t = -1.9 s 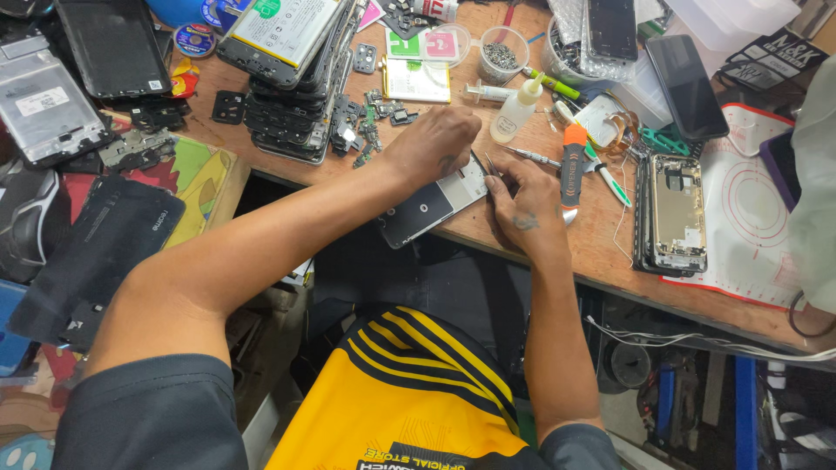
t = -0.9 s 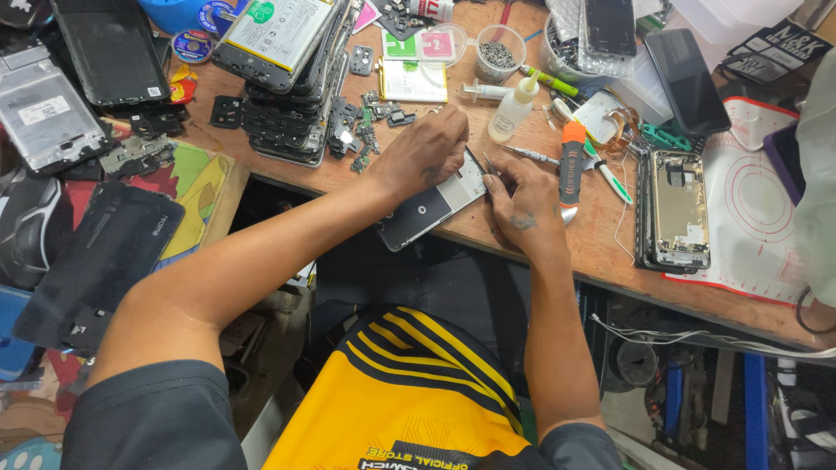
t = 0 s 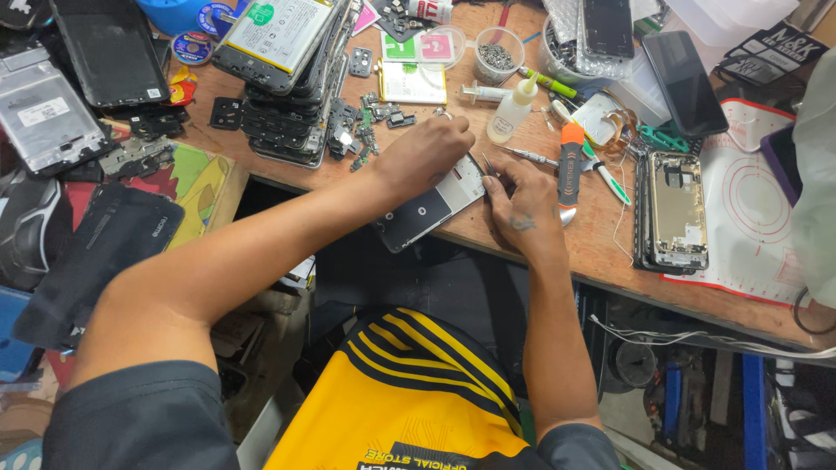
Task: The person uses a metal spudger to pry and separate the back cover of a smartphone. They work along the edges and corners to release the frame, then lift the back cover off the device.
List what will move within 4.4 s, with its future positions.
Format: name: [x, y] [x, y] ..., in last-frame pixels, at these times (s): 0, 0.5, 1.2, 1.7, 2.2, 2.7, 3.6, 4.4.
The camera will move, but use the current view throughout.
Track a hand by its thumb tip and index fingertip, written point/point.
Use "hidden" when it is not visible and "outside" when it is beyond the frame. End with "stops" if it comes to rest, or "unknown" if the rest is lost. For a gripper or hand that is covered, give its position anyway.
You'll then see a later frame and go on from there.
left hand: [442, 160]/[457, 149] [456, 155]/[464, 144] [448, 152]/[458, 140] [458, 131]/[452, 124] [470, 165]/[460, 148] [467, 146]/[461, 142] [470, 157]/[459, 144] [445, 127]/[450, 119]

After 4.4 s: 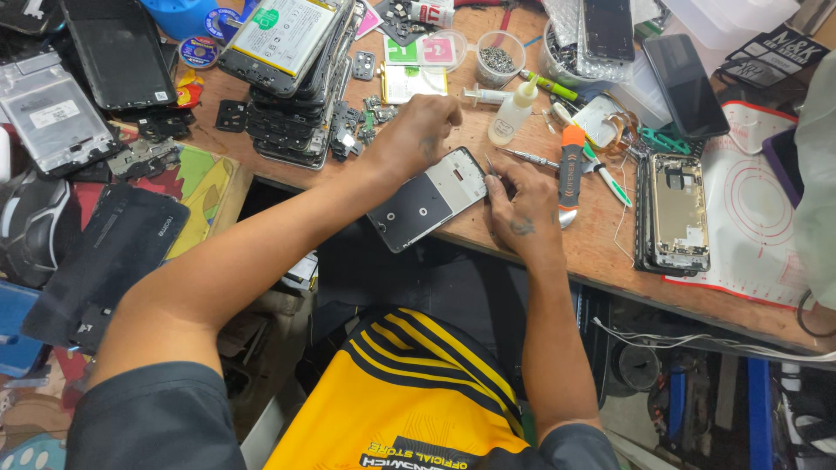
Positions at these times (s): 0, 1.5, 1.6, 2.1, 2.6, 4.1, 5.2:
gray and black phone frame: [426, 200] [506, 195] [496, 191] [510, 154] [492, 166] [690, 211] hidden
left hand: [447, 128]/[453, 120] [512, 207]/[497, 181] [521, 180]/[484, 182] [453, 159]/[459, 140] [452, 145]/[459, 136] [487, 179]/[496, 173] [362, 173]/[371, 167]
right hand: [490, 179]/[494, 162] [563, 225]/[533, 190] [534, 183]/[523, 179] [555, 184]/[540, 181] [489, 223]/[539, 167] [656, 245]/[737, 206] outside

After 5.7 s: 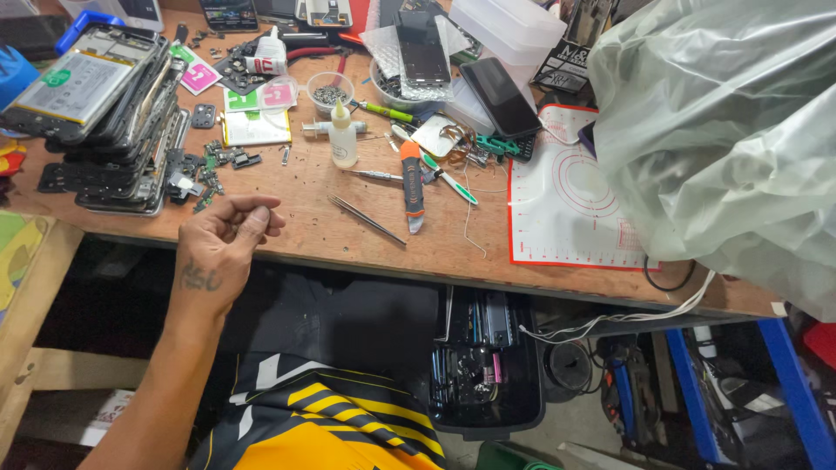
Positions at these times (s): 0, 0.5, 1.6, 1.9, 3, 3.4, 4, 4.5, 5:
phone with white battery and green sticker: [78, 85] [78, 85] [245, 105] [236, 100] [291, 204] [276, 205] [289, 212] [375, 221] [417, 208]
metal tweezers: [370, 221] [370, 221] [370, 221] [370, 221] [487, 202] stops
orange and black utility knife: [413, 185] [413, 185] [413, 185] [413, 185] [494, 181] [505, 192] [505, 192] [518, 187] [523, 176]
slim silver craft knife: [376, 176] [376, 176] [376, 176] [376, 176] [450, 179] [465, 173] [465, 173] [465, 173] [483, 146]
left hand: [263, 213]/[274, 204] [299, 222]/[306, 214] [303, 133]/[219, 87] [291, 131]/[207, 82] [357, 234]/[286, 207] [342, 239]/[265, 210] [339, 246]/[269, 220] [399, 248]/[357, 204] [412, 240]/[409, 180]

